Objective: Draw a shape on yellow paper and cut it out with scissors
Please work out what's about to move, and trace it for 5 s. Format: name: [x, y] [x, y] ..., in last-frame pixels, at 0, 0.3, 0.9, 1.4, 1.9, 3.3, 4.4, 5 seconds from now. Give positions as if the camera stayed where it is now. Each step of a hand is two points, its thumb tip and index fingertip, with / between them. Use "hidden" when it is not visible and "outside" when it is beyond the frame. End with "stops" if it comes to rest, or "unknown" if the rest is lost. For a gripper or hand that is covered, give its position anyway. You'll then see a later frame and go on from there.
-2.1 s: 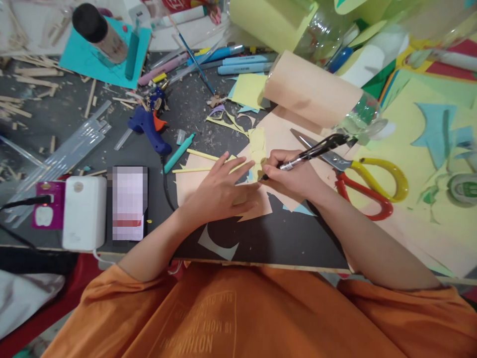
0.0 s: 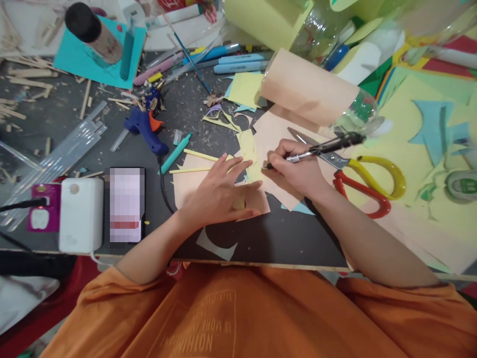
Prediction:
black pen: [313, 152] [314, 154] [314, 152] [316, 151] [316, 153] [309, 161] [324, 157] [293, 168]
yellow paper strip: [249, 154] [247, 152] [246, 152] [246, 152] [246, 151] [245, 152] [246, 152] [239, 146]
left hand: [260, 214]/[262, 185] [258, 212]/[262, 181] [258, 211]/[261, 183] [256, 209]/[259, 183] [256, 209]/[259, 184] [257, 209]/[260, 184] [256, 203]/[254, 185] [250, 190]/[251, 167]
right hand: [271, 157]/[283, 167] [272, 155]/[286, 165] [272, 157]/[284, 167] [272, 155]/[285, 167] [270, 161]/[287, 170] [267, 165]/[279, 174] [275, 145]/[277, 156] [272, 150]/[264, 137]

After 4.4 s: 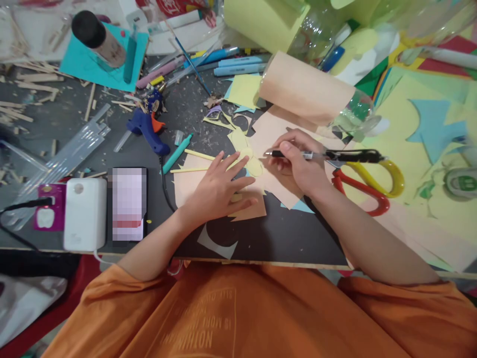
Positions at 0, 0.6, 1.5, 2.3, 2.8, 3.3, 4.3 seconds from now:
black pen: [322, 155] [291, 167] [269, 161] stops
yellow paper strip: [245, 152] [239, 146] [254, 164] [237, 154] [224, 145] stops
red and yellow handled scissors: [338, 166] [338, 166] [338, 166] [338, 166] [334, 161] [324, 175] [304, 205]
left hand: [256, 202]/[254, 184] [250, 189]/[251, 167] [246, 186]/[254, 173] [250, 183]/[249, 161] [238, 177]/[236, 151] [235, 173]/[230, 154] [233, 170]/[234, 157]
right hand: [274, 144]/[276, 155] [271, 149]/[264, 137] [260, 164]/[266, 173] [246, 181]/[266, 195] [333, 162]/[335, 153] unknown

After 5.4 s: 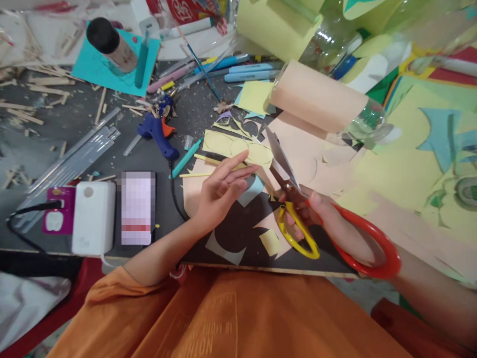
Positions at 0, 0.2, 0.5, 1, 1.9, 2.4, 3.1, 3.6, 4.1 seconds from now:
yellow paper strip: [237, 148] [238, 148] [238, 148] [236, 146] [235, 147] [237, 153] [230, 162] [237, 167] [240, 168]
red and yellow handled scissors: [295, 194] [294, 193] [295, 193] [294, 194] [294, 200] [293, 205] [286, 212] stops
left hand: [246, 182]/[249, 154] [247, 184]/[250, 155] [245, 181]/[248, 154] [236, 175]/[242, 155] [233, 172]/[239, 155] [232, 157]/[225, 165] [253, 170]/[248, 191] [262, 183]/[252, 202] [256, 175]/[253, 200]
right hand: [307, 190]/[280, 203] [306, 189]/[277, 201] [308, 190]/[278, 201] [309, 199]/[285, 210] [305, 208]/[282, 213] [305, 216]/[282, 220] [324, 223]/[277, 230] [313, 220]/[268, 222] [313, 224]/[270, 223]

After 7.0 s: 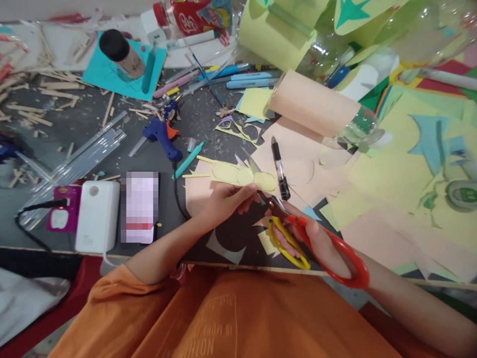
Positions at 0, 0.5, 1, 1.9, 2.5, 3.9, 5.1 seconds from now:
yellow paper strip: [244, 177] [244, 175] [246, 173] [241, 174] [241, 176] [249, 182] [256, 177]
left hand: [260, 184]/[253, 205] [261, 183]/[254, 207] [258, 182]/[254, 204] [246, 174]/[244, 191] [246, 175]/[244, 189] [254, 173]/[247, 194] [264, 179]/[254, 201]

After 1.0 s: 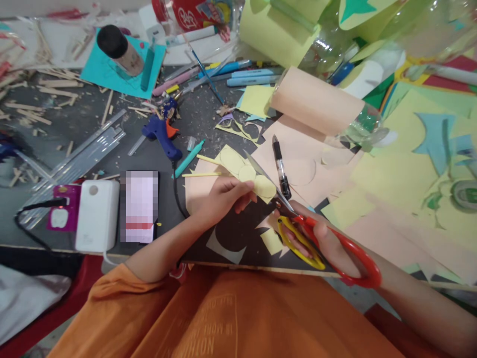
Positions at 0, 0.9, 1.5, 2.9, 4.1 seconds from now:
yellow paper strip: [247, 173] [241, 174] [241, 176] [250, 181] [256, 177]
left hand: [258, 182]/[255, 204] [246, 174]/[244, 191] [246, 174]/[245, 189] [254, 173]/[247, 194] [265, 179]/[255, 201]
right hand: [315, 224]/[273, 221] [315, 229]/[276, 221] [315, 239]/[279, 233] unknown

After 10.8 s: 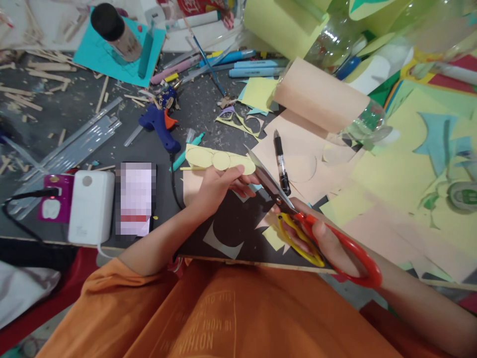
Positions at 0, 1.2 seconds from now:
yellow paper strip: [221, 160] [227, 153]
right hand: [314, 225]/[274, 221] [328, 222]/[270, 216]

